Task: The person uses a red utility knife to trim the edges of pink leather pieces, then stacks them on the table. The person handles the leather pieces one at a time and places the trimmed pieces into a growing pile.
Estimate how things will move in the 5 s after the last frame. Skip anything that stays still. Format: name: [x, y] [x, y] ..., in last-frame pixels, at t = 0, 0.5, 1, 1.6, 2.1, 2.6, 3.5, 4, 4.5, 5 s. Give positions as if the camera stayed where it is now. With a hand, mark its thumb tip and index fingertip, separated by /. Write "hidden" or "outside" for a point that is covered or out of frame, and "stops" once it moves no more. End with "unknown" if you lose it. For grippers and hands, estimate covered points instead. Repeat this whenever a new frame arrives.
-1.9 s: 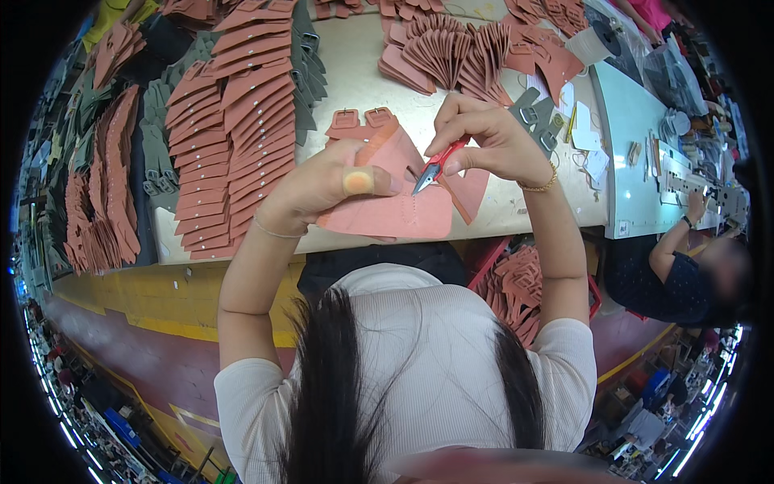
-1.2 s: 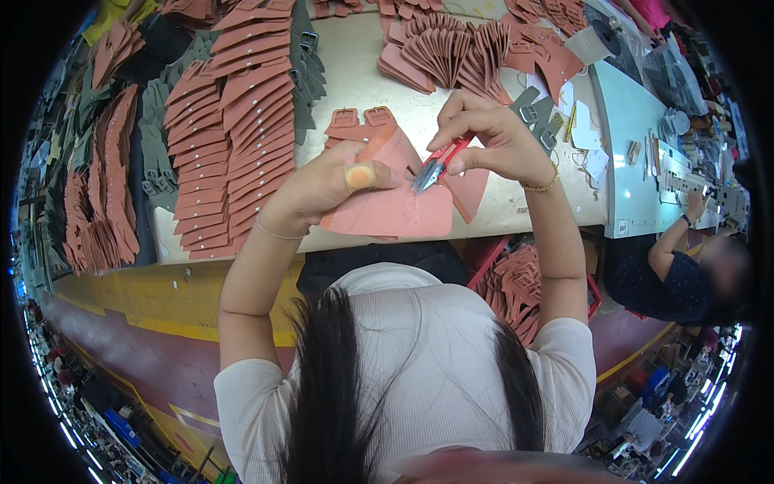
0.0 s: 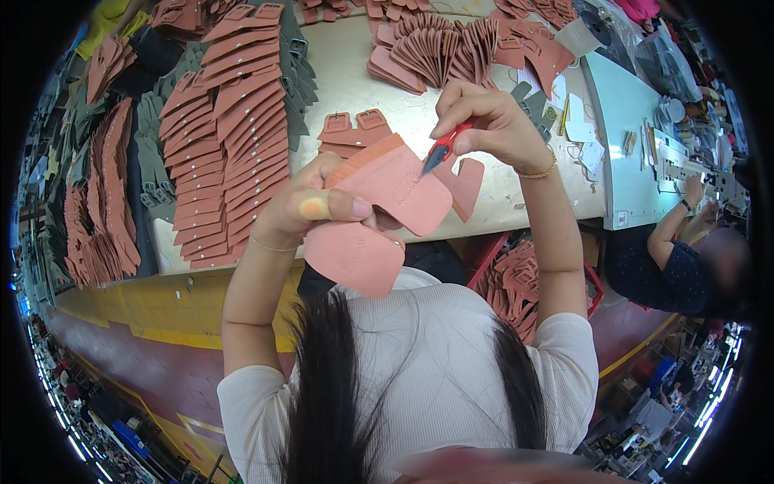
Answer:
red thread snips: [444, 146] [440, 159] [439, 161] [442, 166] [443, 167] [444, 174] [413, 195] [415, 188] [434, 154] [424, 147]
pink leather piece with two buckles: [375, 208] [375, 213] [370, 215] [372, 219] [372, 221] [376, 226] [375, 202] [371, 198] [379, 190] [373, 148]
left hand: [360, 209]/[393, 193] [358, 214]/[396, 200] [352, 213]/[397, 202] [350, 213]/[402, 200] [355, 214]/[405, 193] [359, 221]/[407, 196] [373, 188]/[395, 179] [367, 177]/[388, 179] [374, 171]/[387, 169] [356, 152]/[387, 134]
right hand: [448, 159]/[433, 138] [448, 169]/[434, 146] [447, 171]/[429, 151] [452, 176]/[434, 156] [454, 183]/[435, 156] [453, 183]/[433, 163] [421, 205]/[405, 175] [424, 197]/[412, 166] [444, 152]/[431, 137] [403, 140]/[397, 115]

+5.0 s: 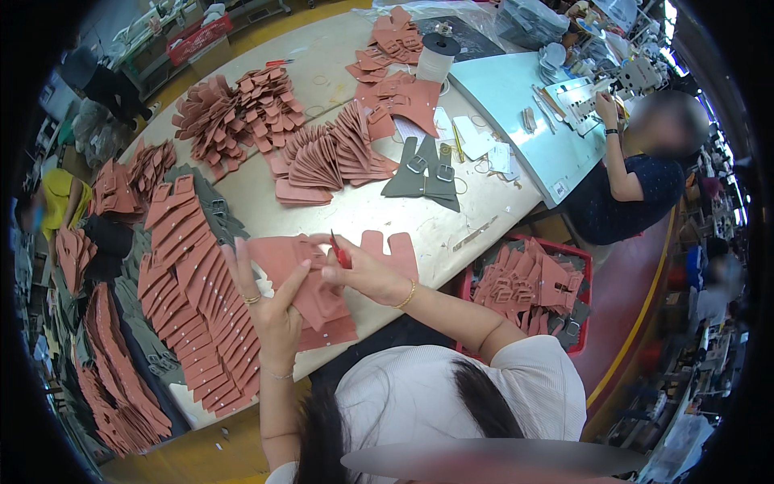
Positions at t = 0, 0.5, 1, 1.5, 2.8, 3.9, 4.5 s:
red thread snips: [341, 254] [344, 251] [354, 235] [336, 260] [341, 279] [357, 240] [330, 261]
pink leather piece with two buckles: [302, 276] [300, 296] [297, 294] [287, 294] [287, 274] [263, 290] [255, 299]
left hand: [292, 284]/[304, 263] [296, 284]/[273, 252] [305, 280]/[310, 273] [303, 283]/[299, 270] [295, 284]/[304, 264] [287, 280]/[283, 257] [297, 282]/[285, 267]
right hand: [319, 260]/[311, 238] [319, 277]/[338, 262] [339, 267]/[344, 226] [340, 270]/[337, 247] [315, 286]/[325, 272] [323, 252]/[315, 234] [328, 271]/[329, 249]

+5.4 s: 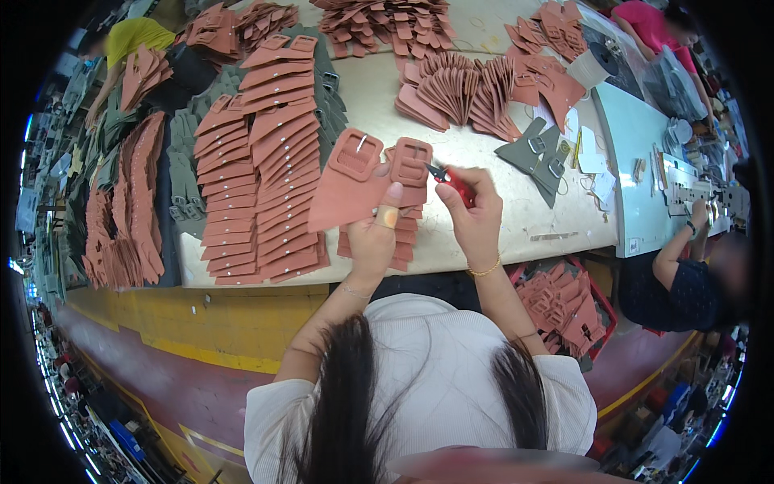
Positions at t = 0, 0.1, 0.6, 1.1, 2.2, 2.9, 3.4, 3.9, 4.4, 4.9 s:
red thread snips: [451, 180] [479, 186] [467, 175] [459, 177] [504, 188] [471, 202] [462, 201] [489, 196] [461, 223] [466, 222]
pink leather piece with two buckles: [368, 185] [368, 183] [283, 156] [206, 96] hidden [231, 105] stops
pink leather piece with two buckles: [473, 213] [473, 213] [473, 213] [473, 213] [464, 207] [399, 195] [401, 201] [421, 228] [418, 251] [418, 256]
left hand: [392, 187]/[390, 163] [382, 185]/[388, 162] [295, 169]/[295, 161] [209, 103]/[211, 101] [354, 173]/[358, 188] [423, 205]/[420, 180] [428, 217]/[418, 187] [426, 218]/[436, 200] [428, 231]/[446, 223] [426, 238]/[448, 228]
right hand: [433, 185]/[449, 172] [432, 192]/[450, 172] [455, 181]/[462, 167] [447, 184]/[454, 180] [489, 190]/[499, 197] [459, 215]/[477, 190] [452, 213]/[468, 190] [491, 220]/[486, 176] [468, 236]/[449, 212] [471, 233]/[453, 209]

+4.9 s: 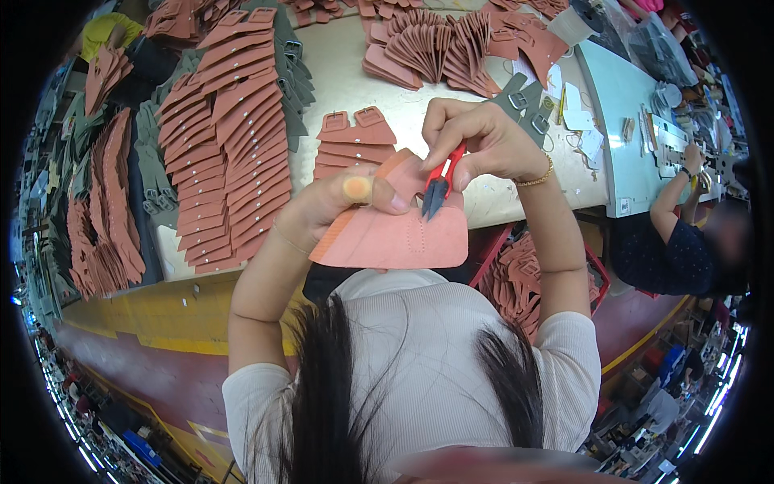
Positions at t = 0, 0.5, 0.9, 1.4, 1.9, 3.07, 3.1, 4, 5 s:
red thread snips: [441, 180] [449, 170] [455, 130] [447, 158] [454, 156] [449, 166] [448, 166] [450, 172] [482, 114]
pink leather piece with two buckles: [393, 221] [404, 212] [404, 199] [385, 219] [385, 218] [379, 218] [379, 217] [380, 221] [395, 155]
left hand: [398, 201]/[423, 189] [413, 207]/[427, 195] [410, 217]/[417, 200] [377, 197]/[407, 200] [377, 193]/[410, 188] [379, 189]/[411, 196] [380, 188]/[413, 195] [384, 192]/[409, 203] [393, 184]/[394, 172]
right hand: [449, 193]/[426, 167] [455, 176]/[440, 157] [458, 144]/[445, 113] [453, 173]/[439, 139] [456, 170]/[446, 140] [461, 181]/[437, 152] [460, 181]/[437, 152] [454, 184]/[438, 162] [453, 146]/[439, 110]

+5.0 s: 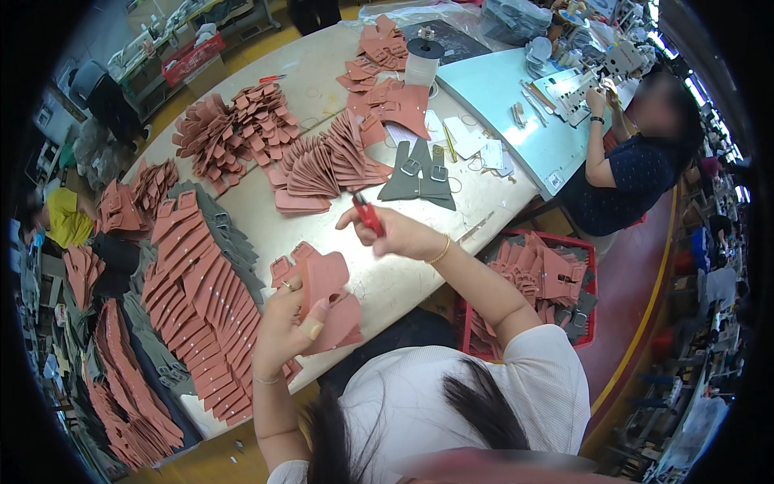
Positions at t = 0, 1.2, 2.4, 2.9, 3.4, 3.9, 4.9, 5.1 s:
red thread snips: [366, 214] [364, 253] [328, 262] [326, 265] [335, 251] [370, 246] [346, 261] [345, 263]
pink leather piece with two buckles: [321, 282] [304, 275] [302, 281] [303, 278] [304, 275] [305, 271] [300, 279] [298, 279]
left hand: [326, 305]/[326, 294] [284, 277]/[300, 254] [301, 283]/[305, 267] [304, 281]/[314, 270] [294, 281]/[303, 261] [279, 283]/[296, 254] [319, 285]/[295, 266] [319, 285]/[291, 265]
right hand: [356, 253]/[336, 229] [358, 276]/[361, 240] [324, 273]/[332, 255] [319, 272]/[327, 256] [325, 262]/[332, 251] [339, 252]/[342, 247] [340, 269]/[345, 252] [340, 271]/[345, 254]

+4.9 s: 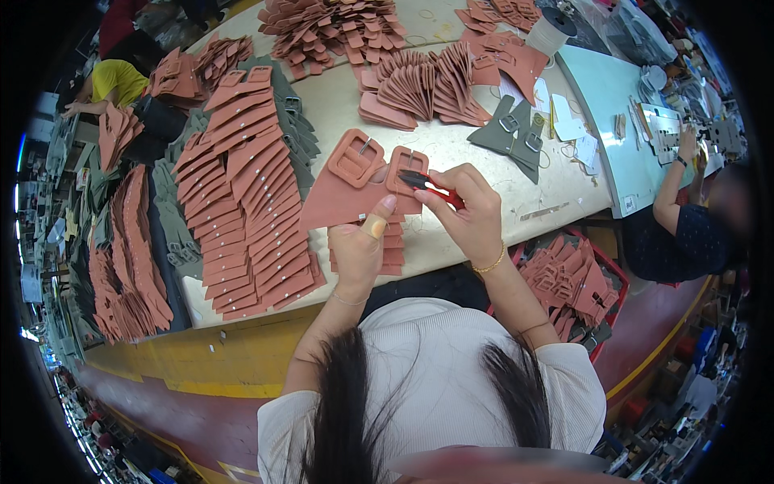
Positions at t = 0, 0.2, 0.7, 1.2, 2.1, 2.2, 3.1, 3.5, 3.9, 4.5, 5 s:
red thread snips: [431, 188] [428, 190] [414, 201] [509, 174] [660, 363] [654, 369] [672, 374] [556, 169] [464, 176] [458, 179] [453, 183]
pink leather piece with two buckles: [363, 190] [362, 189] [366, 188] [323, 182] [170, 135] [185, 133] [192, 143] stops
left hand: [390, 203]/[369, 173] [390, 203]/[366, 170] [375, 194]/[393, 219] [303, 187]/[313, 163] [167, 146]/[169, 143] [181, 140]/[184, 138] [275, 106]/[275, 98] [256, 205]/[256, 200] [261, 241]/[256, 232] [281, 241]/[264, 224] [286, 247]/[274, 231]
right hand: [421, 194]/[433, 178] [419, 196]/[432, 181] [388, 208]/[407, 196] [496, 154]/[474, 146] unknown

